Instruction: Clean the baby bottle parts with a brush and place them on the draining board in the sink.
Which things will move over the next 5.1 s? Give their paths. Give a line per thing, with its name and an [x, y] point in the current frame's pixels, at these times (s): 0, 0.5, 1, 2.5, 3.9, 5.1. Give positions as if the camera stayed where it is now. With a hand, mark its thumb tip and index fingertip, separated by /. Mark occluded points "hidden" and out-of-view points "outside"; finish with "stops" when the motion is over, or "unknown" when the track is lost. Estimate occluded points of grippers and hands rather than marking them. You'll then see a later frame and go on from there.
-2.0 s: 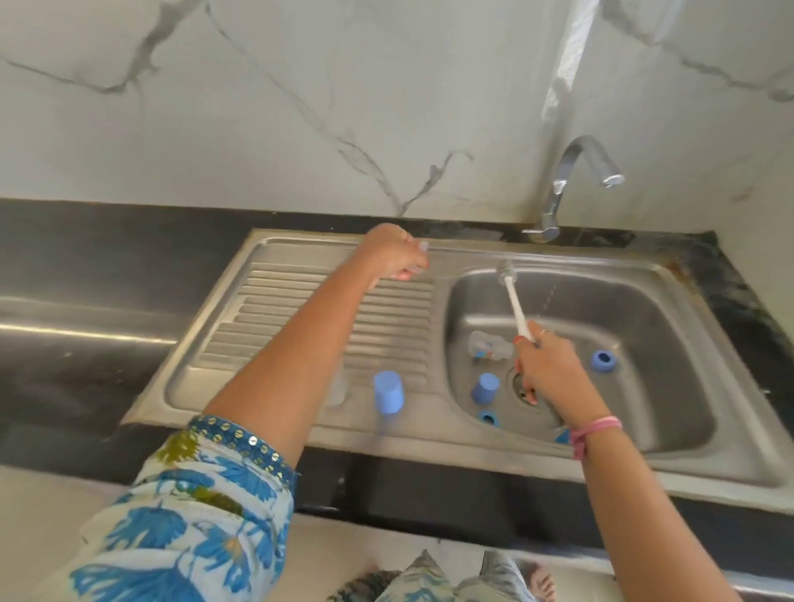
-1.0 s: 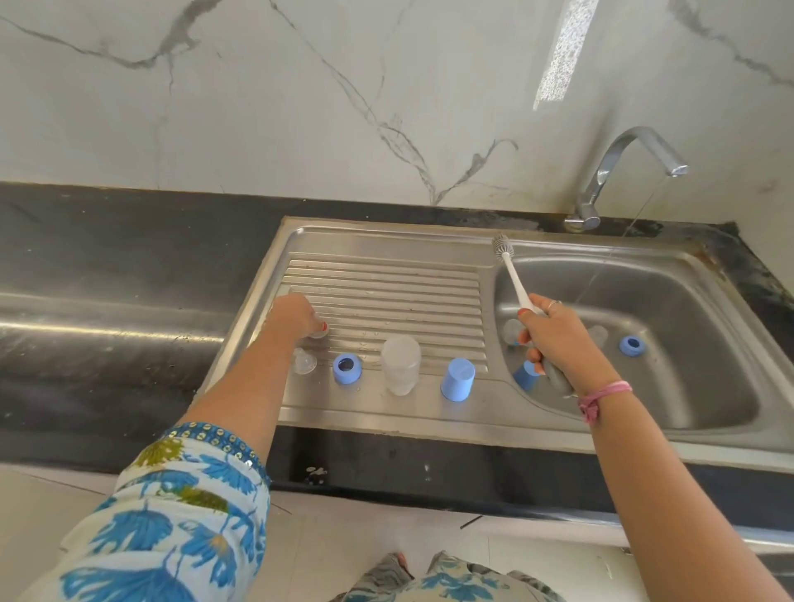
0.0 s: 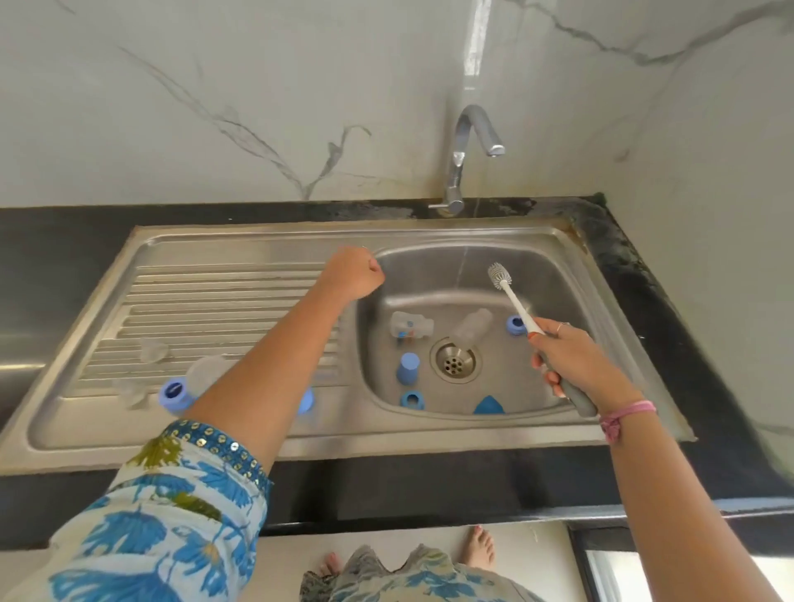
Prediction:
white and grey bottle brush: [533, 329] [602, 315] [592, 313] [550, 292] [522, 269] [533, 263]
light blue bottle collar ring: [516, 325] [516, 325] [515, 325] [464, 238] [462, 207] [462, 197]
left hand: [372, 277]/[376, 283] [509, 315]/[506, 319] [506, 346]/[508, 331] [459, 217]/[463, 235] [476, 192]/[476, 199] [470, 180]/[480, 190]
right hand: [534, 336]/[520, 322] [599, 319]/[587, 308] [592, 311]/[577, 297] [548, 294]/[544, 274] [522, 266]/[506, 258] [529, 268]/[528, 262]

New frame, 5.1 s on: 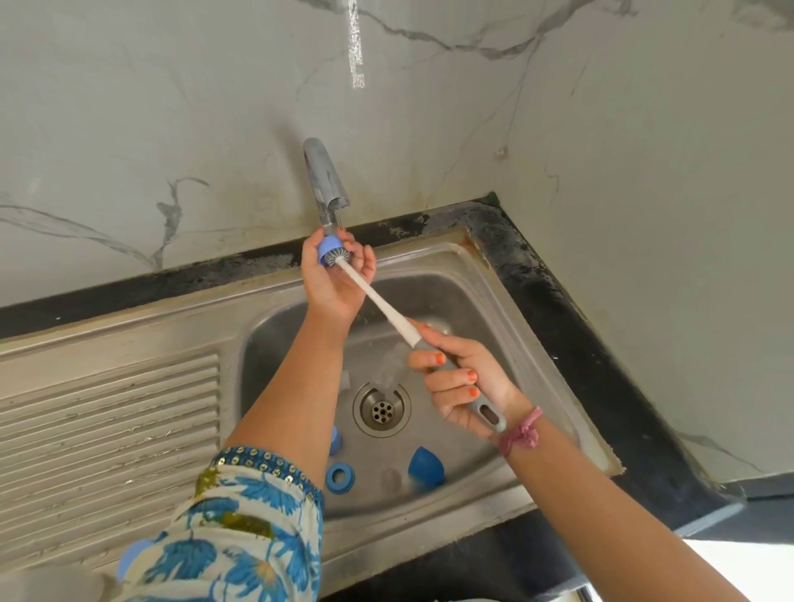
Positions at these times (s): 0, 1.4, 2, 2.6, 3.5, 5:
white and grey bottle brush: [413, 336] [415, 336] [422, 353] [445, 352] [453, 347] [367, 401]
light blue bottle collar ring: [331, 249] [354, 243] [352, 275] [351, 255] [352, 258] [268, 357]
left hand: [333, 230]/[349, 239] [339, 229]/[365, 249] [348, 253]/[349, 275] [352, 239]/[347, 246] [341, 242]/[358, 240] [281, 378]/[259, 347]
right hand: [413, 336]/[402, 344] [417, 336]/[398, 319] [422, 355]/[410, 321] [444, 360]/[434, 319] [451, 355]/[446, 323] [370, 411]/[359, 394]

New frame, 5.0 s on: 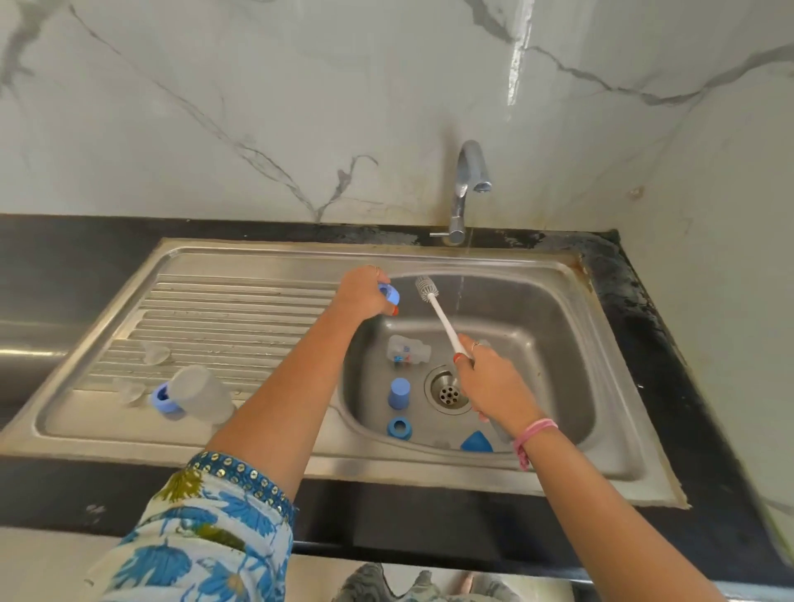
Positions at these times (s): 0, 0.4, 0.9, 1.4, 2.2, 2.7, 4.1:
white and grey bottle brush: [459, 348] [358, 350] [344, 363] [402, 375] [544, 353] [536, 344] [528, 355]
light blue bottle collar ring: [390, 294] [232, 303] [198, 361] stops
left hand: [395, 312]/[385, 286] [238, 316]/[224, 311] [211, 365]/[184, 357] [264, 329]/[254, 313] [445, 348]/[436, 340] [429, 349]/[426, 336] [491, 364]/[468, 340]
right hand: [461, 353]/[453, 342] [357, 358]/[359, 338] [338, 368]/[348, 349] [398, 383]/[407, 358] [546, 356]/[539, 339] [537, 345]/[531, 330] [527, 356]/[525, 343]

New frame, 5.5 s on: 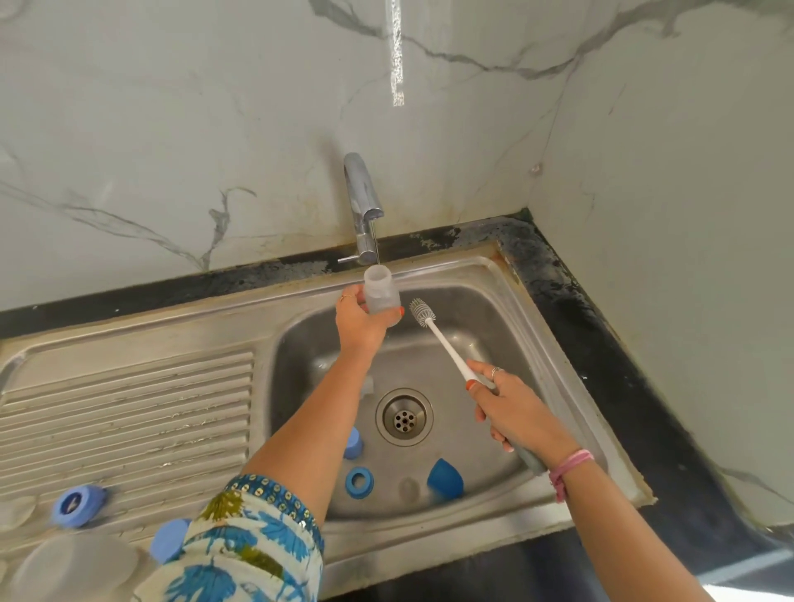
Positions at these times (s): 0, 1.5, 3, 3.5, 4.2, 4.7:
white and grey bottle brush: [470, 377] [482, 380] [480, 377] [474, 377] [465, 372] [459, 359]
plain translucent small baby bottle: [381, 292] [367, 290] [377, 282] [364, 296] [370, 316] [376, 293]
left hand: [401, 312]/[371, 290] [356, 292]/[381, 298] [359, 274]/[357, 288] [381, 294]/[344, 260] [376, 306]/[340, 280] [379, 281]/[351, 262]
right hand: [470, 381]/[464, 357] [482, 383]/[478, 359] [478, 381]/[475, 355] [473, 382]/[469, 357] [463, 375]/[458, 352] [459, 364]/[454, 339]

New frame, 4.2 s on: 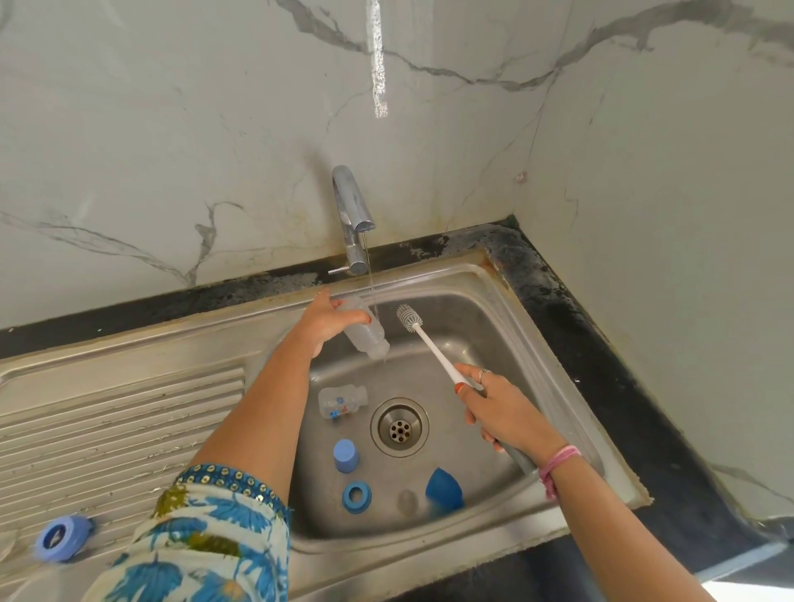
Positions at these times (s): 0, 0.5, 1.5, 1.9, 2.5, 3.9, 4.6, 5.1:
white and grey bottle brush: [460, 381] [454, 368] [467, 387] [446, 380] [446, 377] [424, 380] [392, 392] [376, 400]
plain translucent small baby bottle: [363, 328] [369, 304] [336, 296] [349, 310] [365, 275] [333, 286] [306, 305] [297, 309]
left hand: [369, 317]/[332, 292] [371, 292]/[342, 273] [320, 277]/[315, 293] [337, 293]/[327, 291] [339, 252]/[369, 271] [329, 274]/[330, 278] [279, 291]/[301, 288] [266, 294]/[307, 295]
right hand: [459, 385]/[453, 361] [455, 374]/[448, 348] [470, 402]/[456, 364] [474, 410]/[454, 366] [455, 381]/[438, 398] [427, 392]/[419, 353] [399, 408]/[390, 386] [385, 410]/[367, 393]

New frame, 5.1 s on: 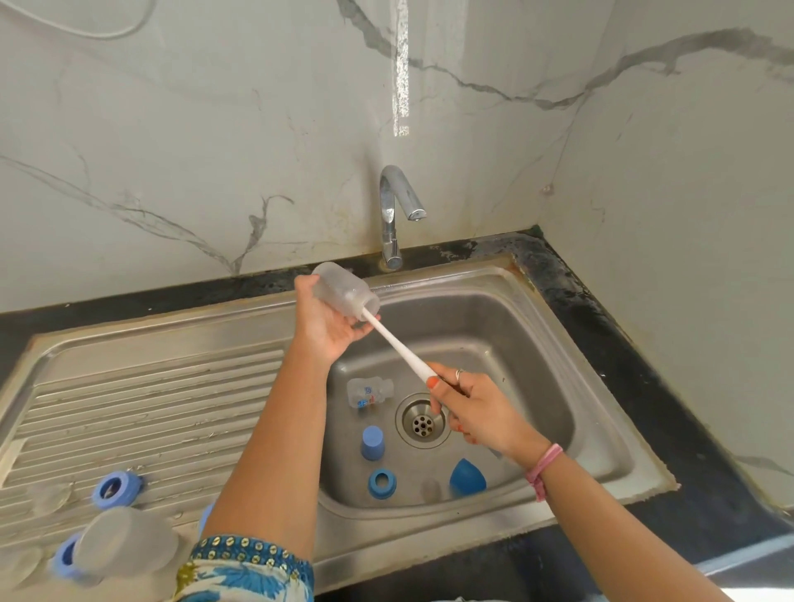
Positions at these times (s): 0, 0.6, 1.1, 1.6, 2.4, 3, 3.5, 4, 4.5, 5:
white and grey bottle brush: [422, 370] [417, 368] [430, 371] [423, 364] [424, 366] [479, 369] [438, 373] [439, 361] [452, 347] [478, 327]
plain translucent small baby bottle: [345, 290] [327, 285] [336, 282] [345, 278] [329, 290] [294, 273] [340, 300] [336, 291] [367, 288] [423, 266]
left hand: [321, 273]/[353, 279] [330, 250]/[339, 269] [335, 249]/[344, 276] [347, 261]/[356, 278] [328, 259]/[340, 272] [294, 243]/[290, 260] [354, 281]/[328, 289] [355, 279]/[321, 282] [382, 280]/[355, 275] [440, 263]/[418, 244]
right hand: [430, 379]/[413, 363] [428, 375]/[408, 374] [435, 381]/[426, 388] [427, 374]/[413, 375] [430, 373]/[413, 372] [487, 378]/[472, 369] [440, 403]/[438, 356] [446, 371]/[437, 344] [457, 354]/[450, 333] [482, 333]/[475, 315]

